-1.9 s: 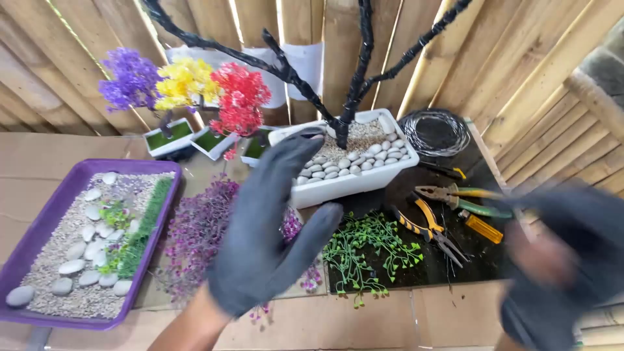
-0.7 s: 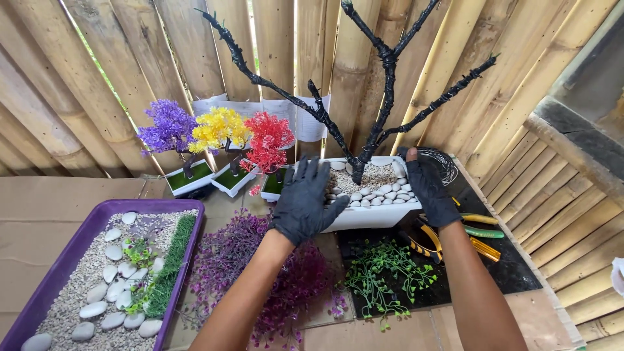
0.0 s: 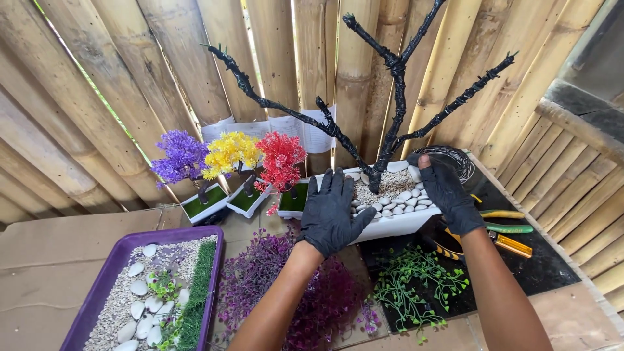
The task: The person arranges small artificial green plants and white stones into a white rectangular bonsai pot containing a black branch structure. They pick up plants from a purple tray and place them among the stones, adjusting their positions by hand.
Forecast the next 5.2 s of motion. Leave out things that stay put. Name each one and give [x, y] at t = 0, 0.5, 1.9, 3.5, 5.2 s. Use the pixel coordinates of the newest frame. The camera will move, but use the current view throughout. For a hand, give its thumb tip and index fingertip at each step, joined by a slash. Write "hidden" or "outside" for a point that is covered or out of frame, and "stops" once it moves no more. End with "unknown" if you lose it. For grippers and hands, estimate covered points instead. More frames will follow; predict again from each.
purple tray of gravel and stones: [148, 297] [148, 297] [148, 297] [143, 327] [293, 308]
left hand: [375, 214]/[352, 179] [375, 214]/[353, 177] [373, 211]/[365, 175] outside unknown
right hand: [422, 153]/[408, 161] [424, 153]/[408, 162] [425, 150]/[411, 158] [384, 300]/[371, 289] [373, 275]/[365, 259]

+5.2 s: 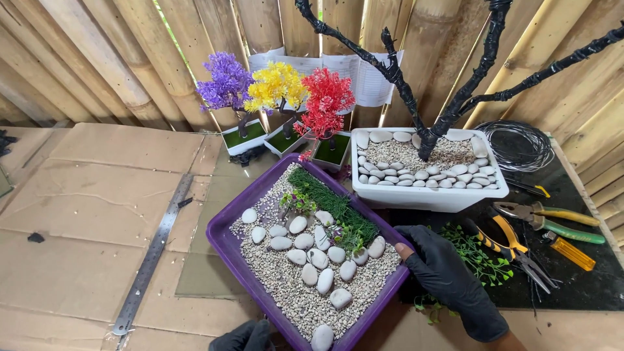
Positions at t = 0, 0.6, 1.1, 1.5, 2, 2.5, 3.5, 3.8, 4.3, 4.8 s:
green plant cluster with purple buds: [297, 203] [299, 208] [264, 197] [337, 221] [372, 248] [458, 226] [462, 200] [462, 199] [445, 201] [441, 204]
right hand: [398, 245]/[394, 227] [368, 248]/[360, 246] [356, 255]/[350, 237] [348, 249]/[349, 208] [378, 279]/[373, 226] [444, 234]/[452, 205] [459, 211]/[456, 181] [458, 211]/[455, 180] [447, 216]/[446, 182] [450, 221]/[446, 181]

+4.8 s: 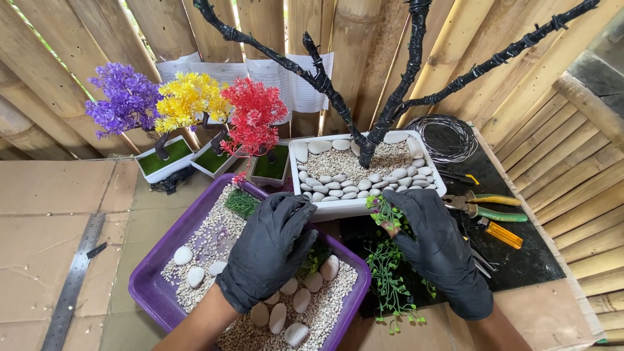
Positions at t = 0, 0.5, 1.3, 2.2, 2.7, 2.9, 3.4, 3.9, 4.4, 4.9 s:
leafy green plant cluster: [311, 262] [311, 262] [311, 262] [286, 268] [294, 274] [297, 269] [304, 273] [323, 276] [326, 289] [327, 288]
left hand: [314, 228]/[314, 204] [315, 229]/[314, 205] [209, 245]/[219, 226] [224, 247]/[216, 252] [287, 287]/[271, 283] [283, 277]/[275, 274] [265, 273]/[268, 271] [274, 290]/[273, 274] [307, 299]/[306, 289] [294, 284]/[293, 290]
right hand: [397, 229]/[388, 191] [392, 226]/[387, 191] [417, 259]/[431, 219] [304, 282]/[287, 257] [303, 276]/[296, 263] [308, 272]/[299, 248] [320, 275]/[306, 256] [325, 280]/[322, 265] [328, 291]/[322, 279] [335, 282]/[329, 271]

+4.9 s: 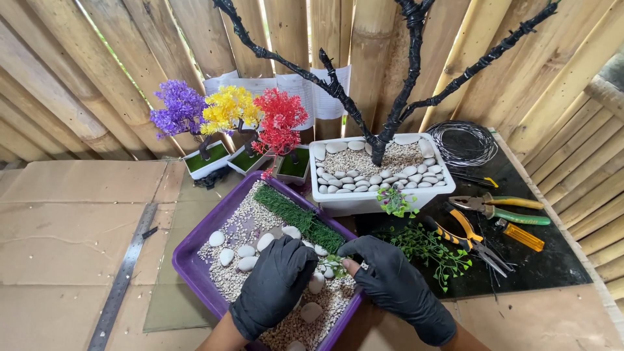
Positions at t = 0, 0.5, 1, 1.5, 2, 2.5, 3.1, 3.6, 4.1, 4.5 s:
leafy green plant cluster: [337, 266] [340, 273] [334, 270] [338, 275] [341, 281] stops
small green sprig: hidden hidden hidden hidden hidden [295, 247] [317, 257] [315, 254] [316, 230] [301, 174]
small green sprig: hidden hidden hidden hidden hidden hidden [334, 259] [328, 258] [391, 203] [447, 155]
left hand: [309, 262]/[308, 267] [277, 248]/[278, 249] [290, 257]/[286, 264] [306, 263]/[305, 269] [292, 277]/[291, 266] [283, 252]/[290, 236] [313, 269]/[314, 253] [313, 260]/[314, 256] [311, 240]/[318, 228] [308, 182]/[310, 182]
right hand: [345, 261]/[341, 253] [343, 269]/[338, 258] [324, 279]/[314, 242] [319, 277]/[313, 254] [340, 264]/[338, 263] [339, 262]/[330, 261] [326, 262]/[327, 258] [323, 260]/[328, 256] [351, 245]/[335, 219] [455, 156]/[451, 146]

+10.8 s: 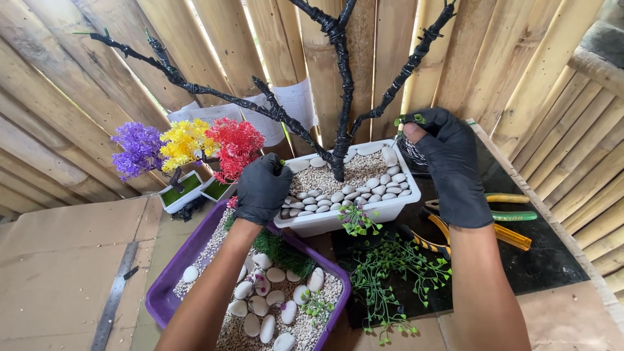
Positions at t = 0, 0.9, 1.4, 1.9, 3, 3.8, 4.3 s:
small green sprig: [409, 120] [407, 121] [406, 121] [404, 124] [388, 141] [383, 142] [381, 144]
left hand: [287, 169]/[280, 172] [292, 166]/[280, 170] [289, 168]/[284, 168] [294, 167]/[283, 171] [289, 194]/[274, 167] [300, 221]/[278, 166] [297, 220]/[274, 164]
right hand: [403, 124]/[410, 119] [398, 128]/[406, 122] [399, 128]/[407, 123] [394, 129]/[400, 126] [387, 142]/[389, 140] [381, 142]/[383, 141] [380, 141]/[382, 141]

